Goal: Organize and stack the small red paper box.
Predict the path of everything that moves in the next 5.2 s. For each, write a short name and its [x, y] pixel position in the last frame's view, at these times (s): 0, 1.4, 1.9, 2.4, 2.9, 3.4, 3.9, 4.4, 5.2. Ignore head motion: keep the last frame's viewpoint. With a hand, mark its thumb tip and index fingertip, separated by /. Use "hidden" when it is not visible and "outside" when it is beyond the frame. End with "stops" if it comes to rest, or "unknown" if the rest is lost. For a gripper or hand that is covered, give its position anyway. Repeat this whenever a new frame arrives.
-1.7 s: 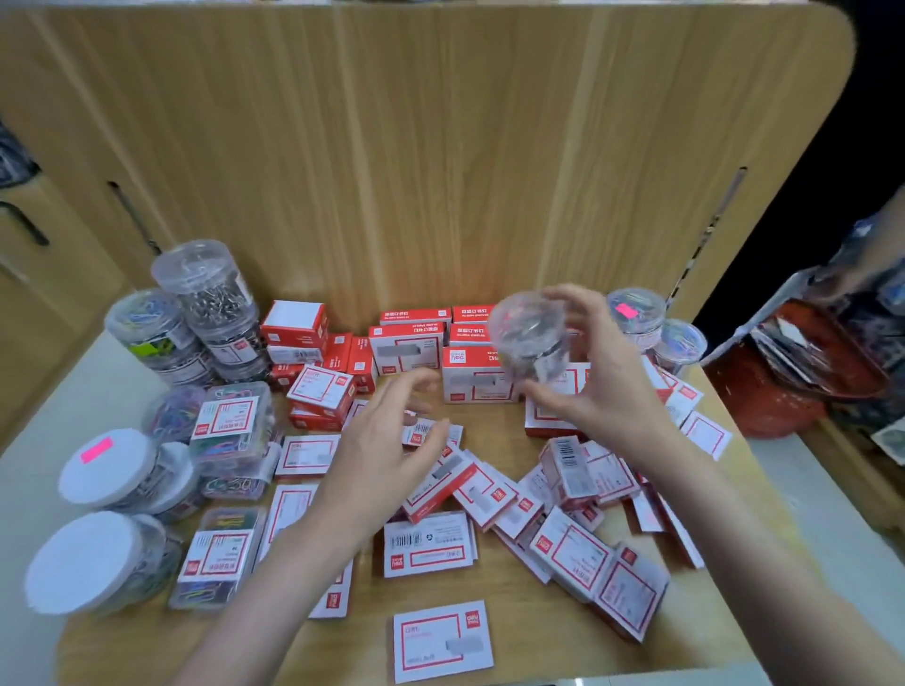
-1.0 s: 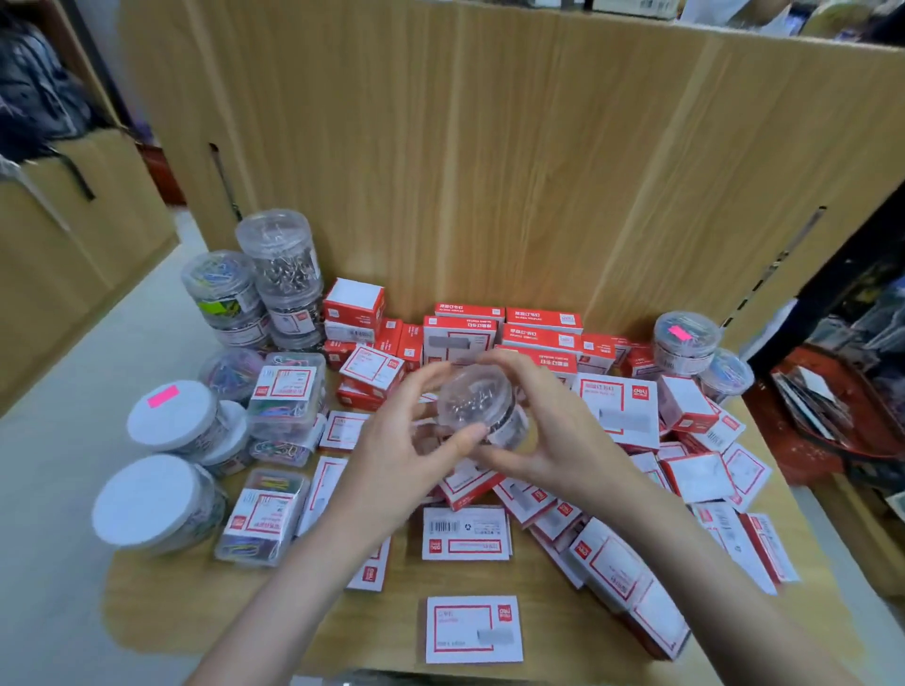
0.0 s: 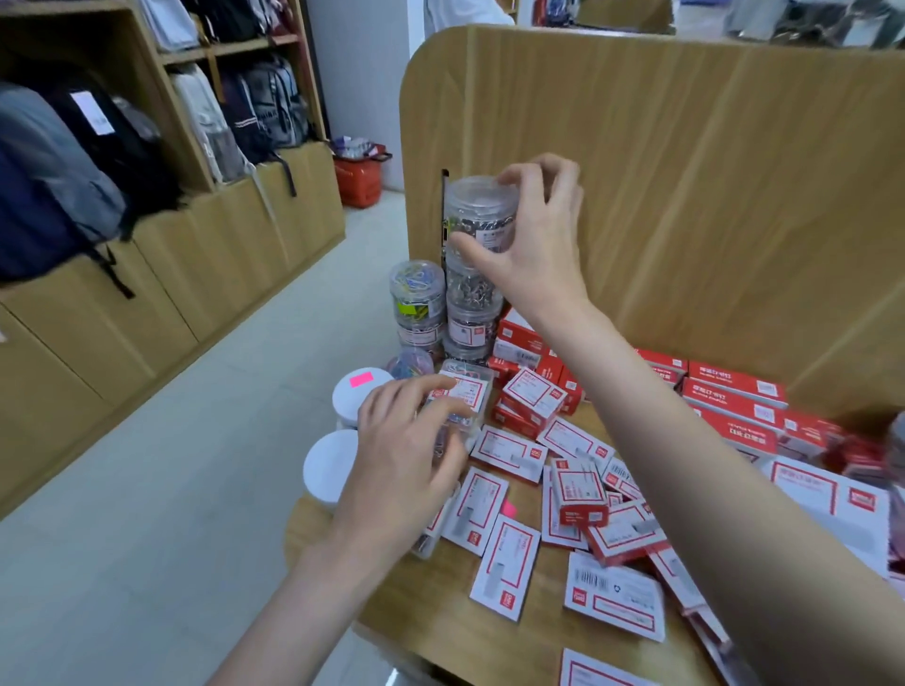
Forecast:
small clear jar with pink sticker: [896, 446] [823, 402] [490, 343] [413, 341] [405, 361] stops
left hand: [454, 424]/[466, 413] [686, 460]/[689, 450] [440, 476]/[448, 453] [368, 461]/[377, 433] [364, 451]/[366, 404] [374, 438]/[372, 405] [387, 432]/[386, 397] [660, 436]/[664, 390] [823, 435]/[815, 390]
right hand: [454, 235]/[503, 186] [811, 434]/[870, 362] [481, 380]/[507, 333] [393, 365]/[417, 327] [418, 364]/[411, 345] [425, 346]/[413, 328] [479, 360]/[463, 349] [895, 450]/[874, 434] outside

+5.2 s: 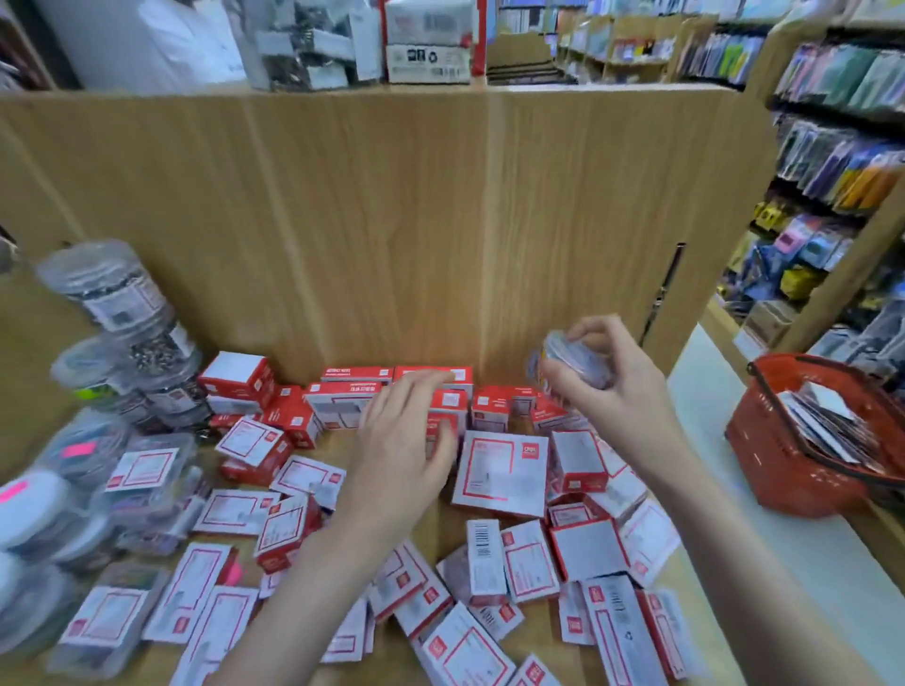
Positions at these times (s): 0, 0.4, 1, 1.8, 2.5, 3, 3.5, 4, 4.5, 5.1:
clear jar of coloured paper clips: [573, 365] [222, 395] [41, 416] [79, 426] stops
small red box with blank white face: [577, 461] [577, 461] [577, 461] [577, 461] [577, 461] [577, 461] [468, 386] [242, 427] stops
small red box with white label: [287, 532] [287, 532] [287, 532] [287, 532] [287, 532] [287, 532] [287, 532] [287, 532] [290, 535] [246, 375]
left hand: [447, 413]/[453, 372] [85, 537]/[110, 477] outside [296, 446]/[321, 394] [546, 447]/[556, 403] [569, 490]/[576, 453] [376, 445]/[396, 434] [199, 546]/[226, 529] [279, 567]/[309, 496] [196, 469]/[205, 427]
right hand: [542, 366]/[566, 343] [203, 426]/[229, 369] [5, 446]/[24, 399] [491, 400]/[485, 375] [605, 424]/[600, 401] [595, 455]/[596, 438] [445, 407]/[464, 373] [220, 445]/[235, 416] [370, 465]/[362, 443] [225, 399]/[248, 368]

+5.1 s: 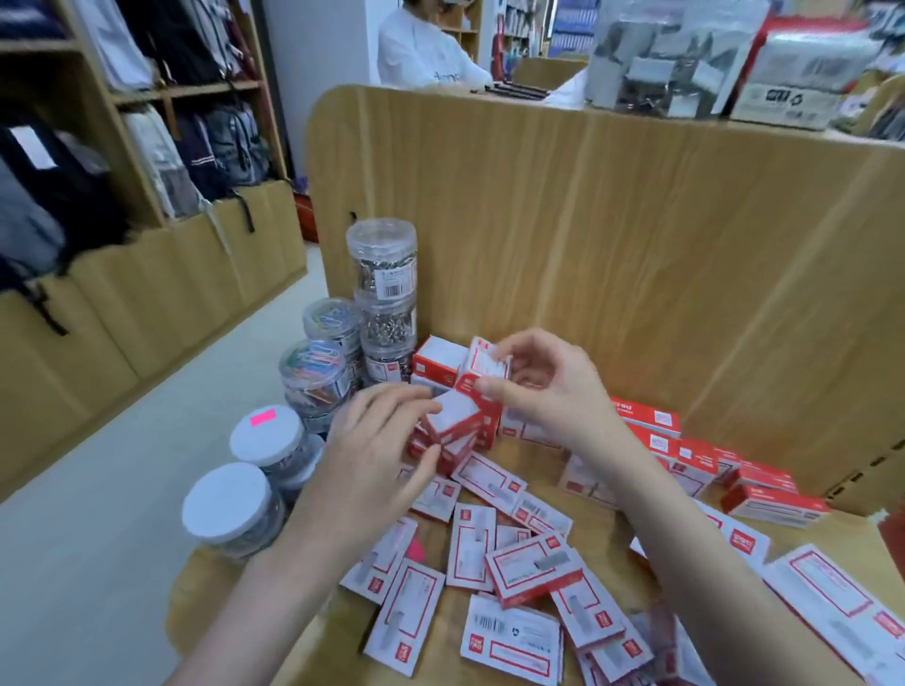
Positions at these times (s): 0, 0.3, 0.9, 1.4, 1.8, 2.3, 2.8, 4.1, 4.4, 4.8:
small red box with white label: [484, 368] [439, 346] stops
flat red and white staple box: [534, 567] [534, 567] [534, 562] [567, 522] [703, 511] [845, 527] [796, 517] hidden [711, 484] [711, 484]
small red box with white label: hidden hidden hidden hidden hidden hidden hidden [553, 379] [489, 368] [486, 395]
left hand: [439, 446]/[440, 408] [421, 447]/[431, 410] [544, 585]/[531, 517] [569, 551]/[556, 500] [571, 497]/[598, 480] [715, 475]/[723, 435] [684, 473]/[705, 430] [489, 433]/[494, 410] [441, 449]/[448, 442] [454, 455]/[465, 448]
right hand: [470, 388]/[491, 363] [433, 362]/[447, 343] [590, 510]/[578, 503] [597, 557]/[594, 498] [709, 517]/[725, 510] [849, 531]/[882, 523] [799, 523]/[817, 491] [557, 385]/[593, 373] [481, 355]/[508, 352] [539, 353]/[531, 388]

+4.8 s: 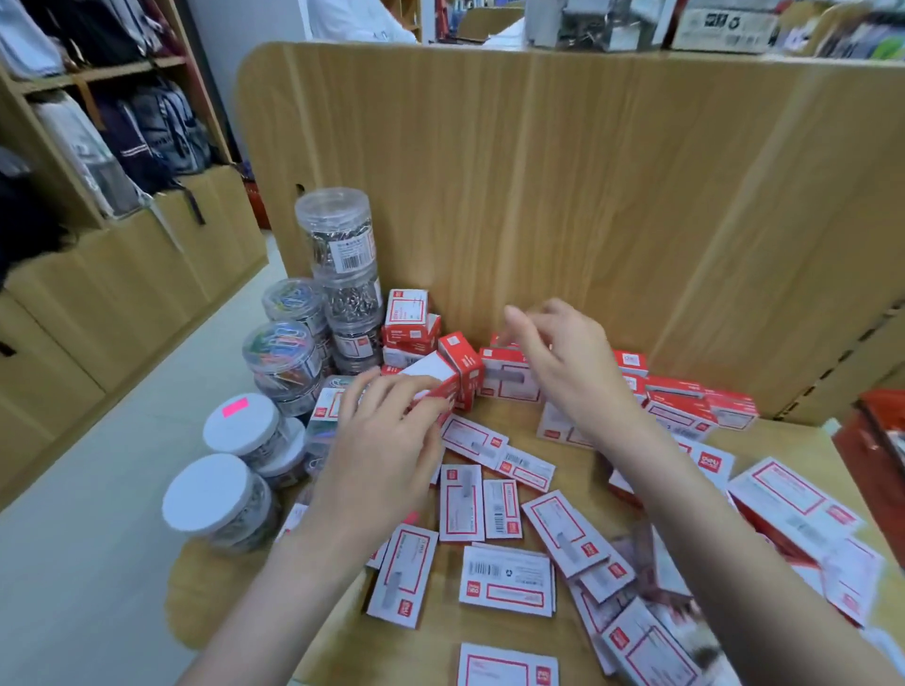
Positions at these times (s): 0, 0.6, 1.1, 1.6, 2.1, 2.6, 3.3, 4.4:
flat red and white staple box: [525, 468] [527, 462] [483, 472] [432, 491] [437, 492] [654, 465] [688, 419] [682, 437]
flat red and white staple box: [474, 440] [474, 440] [474, 440] [469, 439] [509, 441] [613, 447] [685, 404] [680, 420]
large red and white staple box: [700, 464] [700, 464] [700, 464] [700, 464] [700, 464] [700, 464] [700, 464] [687, 492]
left hand: [432, 419]/[444, 412] [547, 530]/[588, 511] [492, 502]/[481, 477] [436, 529]/[418, 506] [437, 520]/[419, 494] [594, 476]/[608, 408] [660, 474]/[690, 458] [518, 450]/[592, 395]
right hand: [505, 309]/[502, 346] [653, 542]/[645, 510] [527, 458]/[514, 446] [479, 449]/[478, 420] [510, 442]/[507, 408] [654, 472]/[649, 441] [694, 427]/[693, 396] [709, 493]/[714, 452]

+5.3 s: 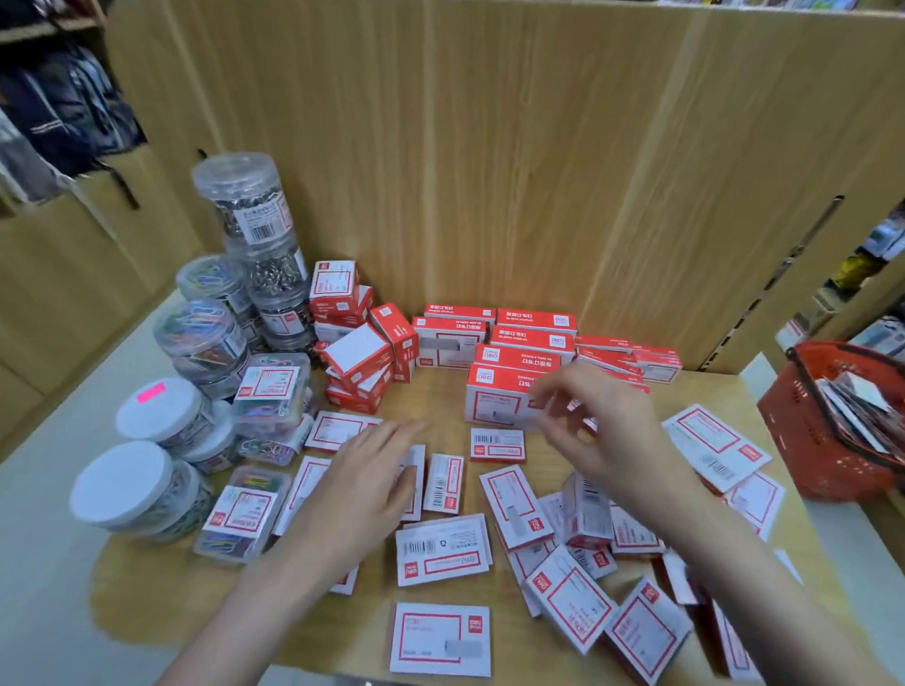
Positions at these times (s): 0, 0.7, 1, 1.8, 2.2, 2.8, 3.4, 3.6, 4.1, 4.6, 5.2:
tiny red and white staple box: [444, 484] [446, 486] [440, 450] [675, 382] [660, 379] stops
tiny red and white staple box: [496, 444] [503, 464] [524, 441] [679, 388] [662, 386] stops
flat red and white staple box: hidden [597, 424] [597, 424] [597, 424] [597, 424] [600, 411] [597, 419] [605, 421] [629, 398] [624, 396] [618, 392]
flat red and white staple box: hidden hidden hidden hidden hidden [624, 447] [623, 423] [630, 410] [688, 393] [632, 391] [590, 409]
left hand: [416, 460]/[432, 418] [461, 495]/[465, 438] [452, 440]/[459, 418] [587, 394]/[594, 393] [595, 413]/[614, 408] [581, 429]/[610, 424] [576, 461]/[574, 405] [572, 469]/[580, 413] [590, 408]/[601, 391] [569, 392]/[576, 365] [558, 417]/[563, 393]
right hand: [530, 415]/[525, 396] [499, 453]/[491, 421] [517, 446]/[524, 429] [667, 383]/[683, 370] [672, 379]/[682, 367] [614, 449]/[645, 429] [614, 424]/[650, 393] [631, 425]/[654, 392] [719, 382]/[729, 370] [658, 403]/[677, 380] [613, 423]/[625, 403]

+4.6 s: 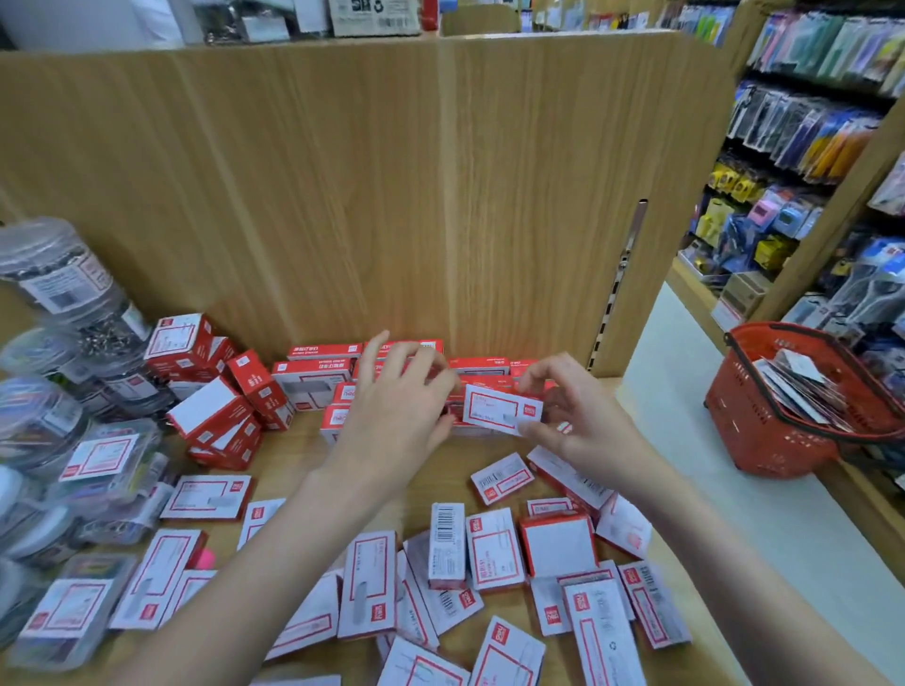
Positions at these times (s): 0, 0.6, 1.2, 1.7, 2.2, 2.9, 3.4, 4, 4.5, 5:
flat red and white staple box: [502, 410] [477, 431] [489, 430] [489, 430] [489, 430] [489, 430] [489, 430] [489, 430] [489, 430] hidden
tiny red and white staple box: [502, 478] [502, 478] [499, 478] [558, 403] [541, 409] stops
large red and white staple box with barcode: [568, 477] [568, 477] [568, 477] [568, 477] [582, 460] [434, 417] [256, 380] [284, 414] stops
pair of flat staple boxes: [307, 617] [307, 617] [307, 617] [307, 617] [307, 617] [307, 617] [307, 617] [307, 617] [312, 609] [311, 535]
flat red and white staple box: [368, 583] [368, 583] [368, 583] [368, 583] [368, 583] [368, 583] [368, 583] [368, 583] [369, 580] [384, 473]
left hand: [438, 419]/[438, 391] [423, 449]/[426, 423] [422, 461]/[433, 450] [472, 434]/[477, 425] [482, 437]/[487, 421] [425, 424]/[427, 384] [201, 469]/[221, 442] [193, 484]/[221, 464] [286, 661]/[325, 554] [288, 577]/[292, 530]
right hand: [519, 420]/[523, 397] [491, 444]/[495, 423] [510, 483]/[504, 470] [558, 382]/[562, 394] [563, 475]/[593, 401] [448, 424]/[451, 373] [299, 378]/[309, 363] [300, 383]/[307, 384] [343, 615]/[333, 513] [365, 483]/[359, 459]

